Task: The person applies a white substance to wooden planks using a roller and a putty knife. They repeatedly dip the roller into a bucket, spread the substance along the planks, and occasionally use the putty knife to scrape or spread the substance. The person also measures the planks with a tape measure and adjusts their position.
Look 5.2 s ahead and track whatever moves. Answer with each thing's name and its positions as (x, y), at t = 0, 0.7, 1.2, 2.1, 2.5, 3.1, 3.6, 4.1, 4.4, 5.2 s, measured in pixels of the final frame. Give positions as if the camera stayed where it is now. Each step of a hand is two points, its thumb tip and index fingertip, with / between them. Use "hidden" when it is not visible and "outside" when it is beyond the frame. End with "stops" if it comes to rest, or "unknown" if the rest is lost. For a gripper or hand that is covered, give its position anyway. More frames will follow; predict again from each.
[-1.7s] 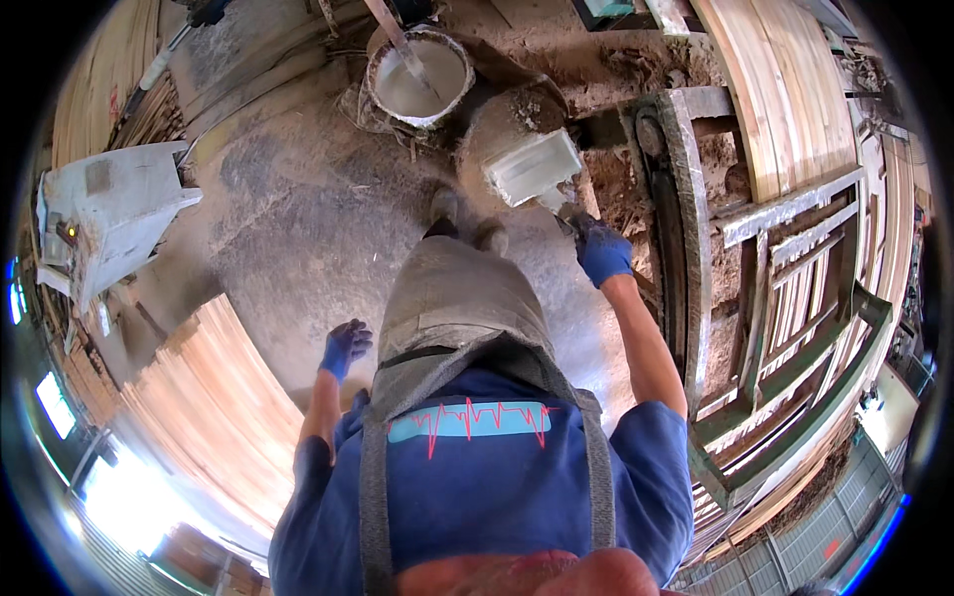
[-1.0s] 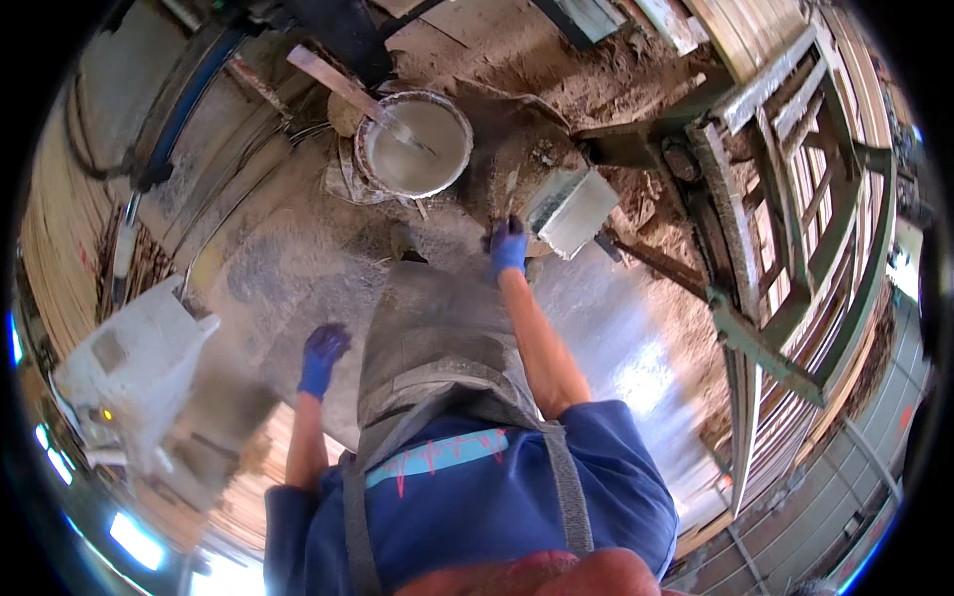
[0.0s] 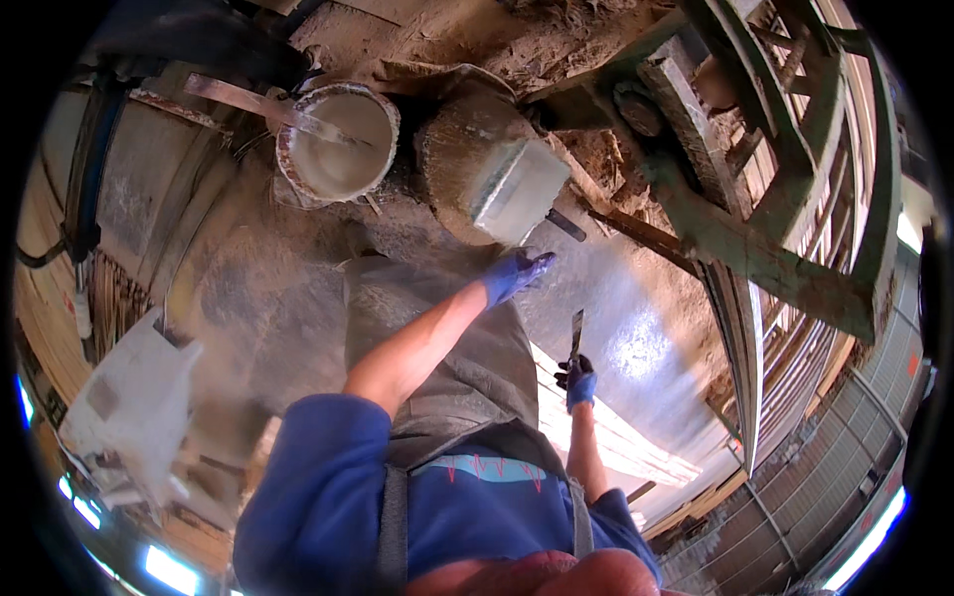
white rectangular glue tray with handle: (517, 192) (483, 151) (413, 136) (380, 150) (397, 160) (402, 176) (447, 153) (389, 148) (380, 174) (388, 187)
putty knife: (575, 338) (564, 346) (547, 286) (533, 176) (547, 188) (527, 170) (512, 207) (541, 172) (530, 153) (535, 190)
left hand: (549, 269)/(553, 263) (520, 177)/(523, 204) (458, 200)/(461, 228) (414, 209)/(415, 228) (435, 211)/(435, 231) (442, 218)/(442, 233) (468, 205)/(458, 226) (423, 196)/(422, 215) (407, 225)/(407, 242) (420, 233)/(416, 246)
right hand: (574, 356)/(572, 354) (566, 361)/(560, 357) (555, 304)/(550, 294) (539, 175)/(546, 176) (565, 188)/(553, 187) (553, 178)/(536, 173) (543, 244)/(526, 207) (556, 184)/(556, 174) (536, 160)/(542, 161) (550, 194)/(540, 192)

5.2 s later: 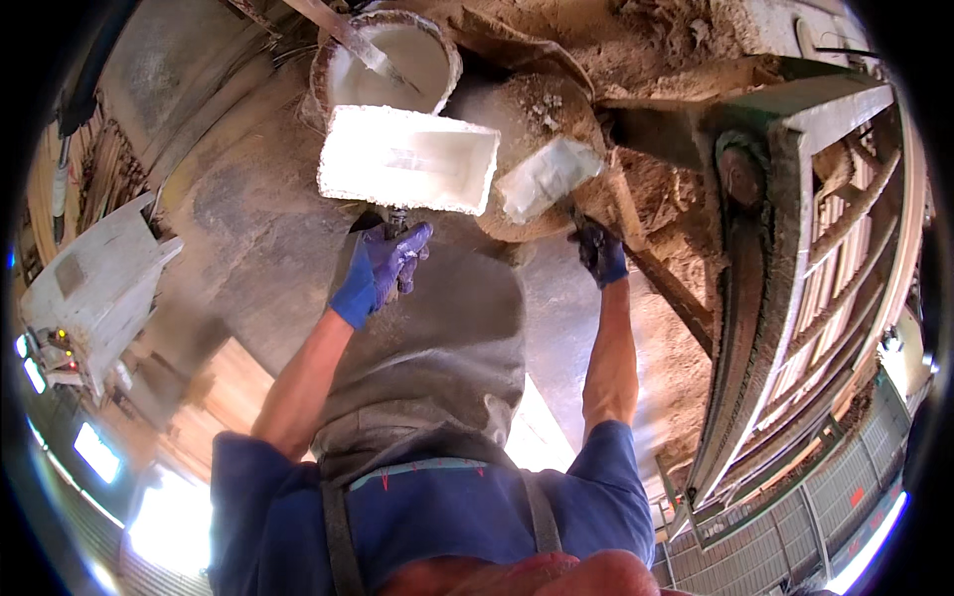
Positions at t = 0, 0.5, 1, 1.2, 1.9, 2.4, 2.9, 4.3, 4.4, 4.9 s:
white rectangular glue tray with handle: (408, 161) (433, 181) (478, 148) (441, 122) (415, 171) (449, 181) (503, 178) (417, 174) (419, 177) (434, 153)
putty knife: (575, 213) (583, 204) (554, 270) (587, 245) (553, 191) (598, 215) (546, 286) (597, 189) (595, 202) (547, 262)
left hand: (428, 230)/(419, 242) (456, 248)/(452, 255) (475, 223)/(461, 241) (454, 193)/(446, 212) (431, 237)/(428, 253) (465, 247)/(455, 267) (491, 248)/(482, 259) (434, 246)/(426, 258) (438, 247)/(432, 259) (440, 222)/(433, 237)
right hand: (591, 224)/(580, 217) (604, 222)/(590, 206) (579, 324)/(576, 282) (609, 292)/(614, 260) (570, 191)/(570, 183) (640, 252)/(634, 229) (584, 335)/(561, 321) (608, 202)/(610, 189) (621, 230)/(621, 208) (580, 300)/(571, 288)

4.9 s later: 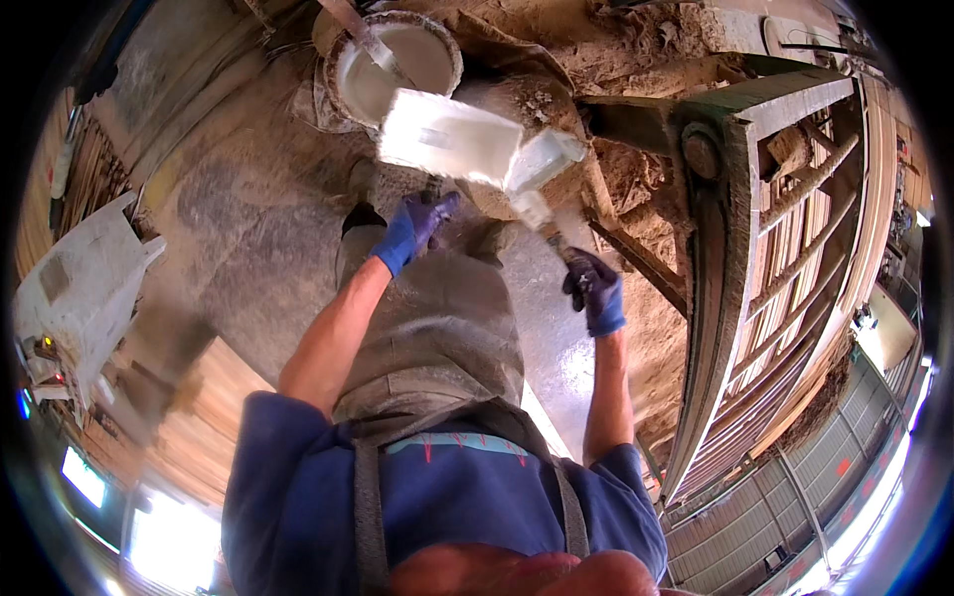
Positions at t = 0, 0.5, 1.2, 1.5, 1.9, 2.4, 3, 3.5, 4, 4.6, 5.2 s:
white rectangular glue tray with handle: (450, 139) (410, 144) (426, 167) (415, 175) (412, 174) (444, 172) (401, 130) (401, 167) (433, 168) (511, 145) (542, 162)
putty knife: (547, 229) (539, 170) (556, 212) (556, 171) (525, 179) (536, 196) (578, 182) (578, 170) (563, 197) (633, 299) (635, 301)
left hand: (455, 197)/(447, 211) (430, 201)/(424, 216) (436, 219)/(430, 236) (427, 228)/(422, 245) (426, 225)/(419, 242) (455, 225)/(449, 240) (424, 185)/(419, 200) (416, 219)/(417, 231) (447, 225)/(441, 244) (541, 199)/(538, 219) (579, 186)/(578, 206)
right hand: (578, 258)/(568, 251) (553, 170)/(557, 171) (571, 232)/(574, 219) (567, 171)/(571, 169) (536, 180)/(540, 180) (574, 228)/(570, 207) (591, 194)/(596, 186) (578, 181)/(582, 175) (579, 225)/(577, 199) (637, 326)/(645, 306) (643, 317)/(640, 307)

